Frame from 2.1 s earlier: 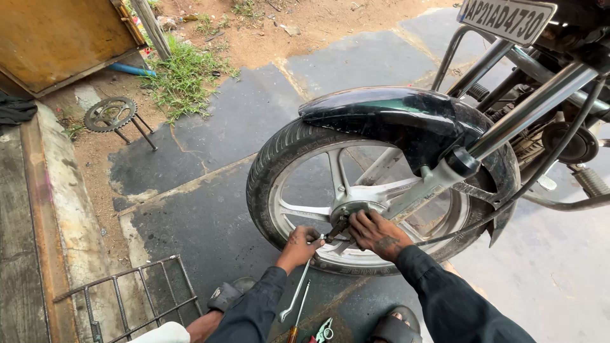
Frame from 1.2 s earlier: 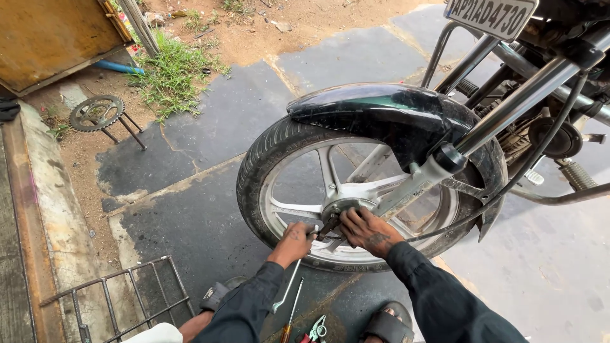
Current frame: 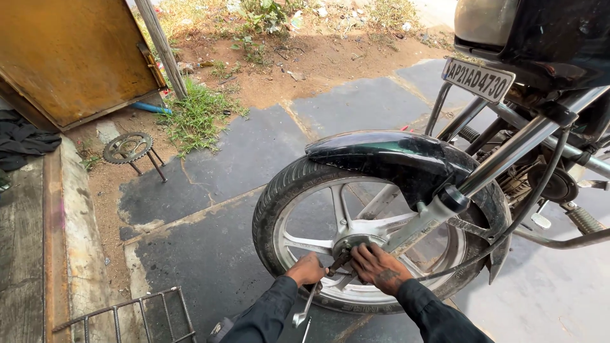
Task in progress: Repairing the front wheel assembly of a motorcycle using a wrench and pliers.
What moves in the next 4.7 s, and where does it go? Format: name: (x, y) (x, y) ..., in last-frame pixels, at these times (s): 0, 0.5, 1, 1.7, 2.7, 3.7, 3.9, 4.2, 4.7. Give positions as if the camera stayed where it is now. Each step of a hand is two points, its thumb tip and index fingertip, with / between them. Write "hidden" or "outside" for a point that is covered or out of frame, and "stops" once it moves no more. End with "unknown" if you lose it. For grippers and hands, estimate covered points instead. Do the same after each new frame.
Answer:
silver ring wrench: (311, 296) (320, 296) (307, 315) (315, 284) (315, 295) (314, 295) (304, 301) (304, 310) (313, 283)
left hand: (327, 272)/(315, 273) (326, 278)/(322, 269) (315, 270)/(312, 265) (320, 279)/(320, 272) (323, 277)/(317, 266) (320, 278)/(316, 266) (312, 271)/(308, 265) (322, 272)/(318, 268) (321, 281)/(317, 274)

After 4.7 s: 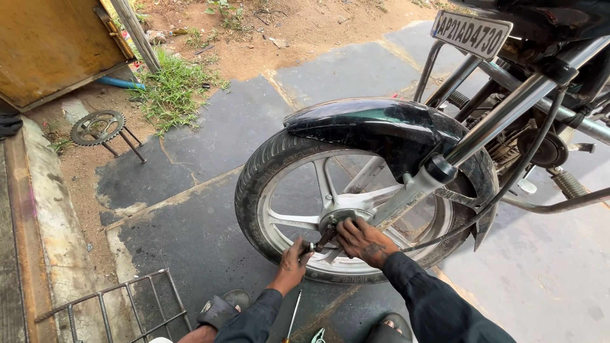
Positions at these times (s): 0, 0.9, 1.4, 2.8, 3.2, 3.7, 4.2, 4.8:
silver ring wrench: (304, 255) (300, 280) (284, 286) (302, 281) (306, 267) (295, 285) (299, 279) (289, 284)
left hand: (312, 253)/(308, 246) (311, 255)/(307, 247) (309, 251)/(305, 244) (312, 244)/(309, 241) (313, 252)/(306, 236) (309, 247)/(305, 239) (312, 253)/(303, 232) (309, 248)/(301, 239)

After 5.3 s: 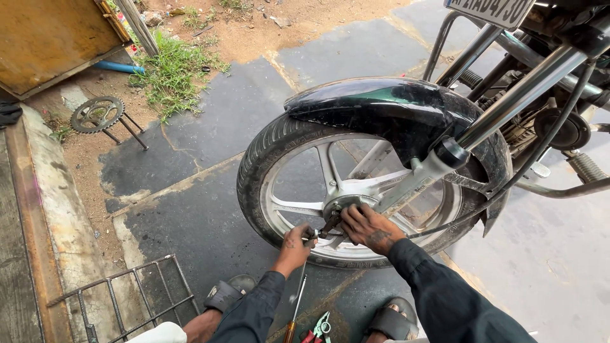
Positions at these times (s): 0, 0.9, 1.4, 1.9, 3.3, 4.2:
silver ring wrench: (303, 271) (303, 275) (303, 258) (308, 259) (304, 262) (296, 271)
left hand: (315, 243)/(312, 238) (317, 236)/(311, 236) (313, 229)/(309, 223) (321, 233)/(313, 227) (317, 229)/(312, 228) (310, 232)/(306, 223)

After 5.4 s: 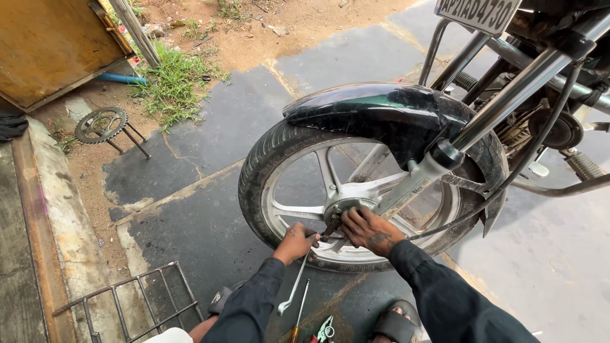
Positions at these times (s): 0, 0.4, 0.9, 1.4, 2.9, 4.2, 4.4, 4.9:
silver ring wrench: (300, 272) (313, 262) (319, 256) (312, 241) (312, 270) (306, 275) (307, 275) (296, 266)
left hand: (320, 234)/(319, 235) (320, 244)/(316, 236) (323, 244)/(323, 230) (316, 238)/(312, 227) (325, 242)/(322, 245) (322, 248)/(316, 243) (319, 247)/(317, 235) (301, 234)/(299, 224)
right hand: (358, 228)/(347, 218) (360, 232)/(351, 219) (348, 295)/(341, 266) (372, 295)/(366, 256) (379, 228)/(386, 220) (372, 228)/(380, 222) (370, 227)/(380, 221) (382, 222)/(386, 209)

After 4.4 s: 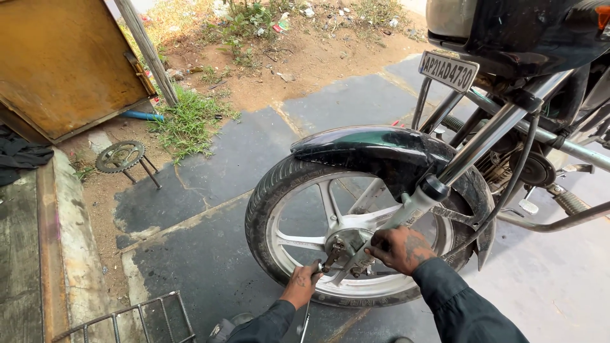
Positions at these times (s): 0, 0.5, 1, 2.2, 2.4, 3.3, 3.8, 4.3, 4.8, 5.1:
silver ring wrench: (308, 302) (297, 294) (303, 300) (302, 302) (303, 307) (299, 301) (308, 297) (303, 306) (310, 273) (297, 290)
left hand: (320, 274)/(318, 263) (301, 261)/(299, 251) (319, 266)/(315, 269) (320, 267)/(316, 270) (318, 273)/(313, 265) (317, 267)/(308, 259) (319, 272)/(317, 259) (312, 269)/(310, 266) (314, 272)/(311, 259) (307, 262)/(306, 250)
right hand: (367, 250)/(376, 245) (377, 244)/(381, 233) (387, 231)/(391, 220) (382, 231)/(383, 224) stops

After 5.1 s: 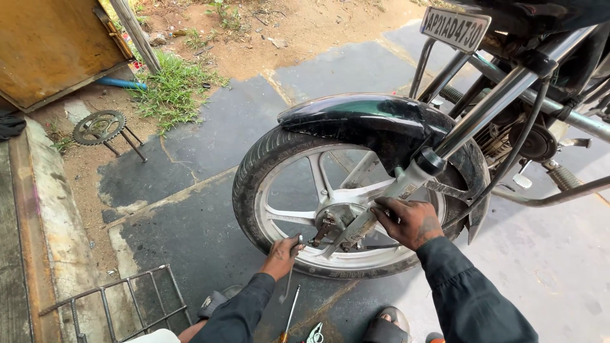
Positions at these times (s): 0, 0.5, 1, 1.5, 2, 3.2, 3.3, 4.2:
silver ring wrench: (291, 271) (295, 283) (292, 274) (301, 286) (302, 272) (301, 284) (307, 267) (298, 286)
left hand: (301, 242)/(300, 231) (309, 257)/(304, 245) (302, 251)/(305, 239) (311, 246)/(307, 252) (312, 252)/(312, 237) (310, 260)/(308, 243) (309, 257)/(307, 244) (305, 243)/(306, 245)
right hand: (376, 211)/(378, 202) (373, 212)/(374, 202) (360, 227)/(364, 203) (358, 235)/(364, 206) (359, 234)/(365, 209) (355, 233)/(364, 212) stops

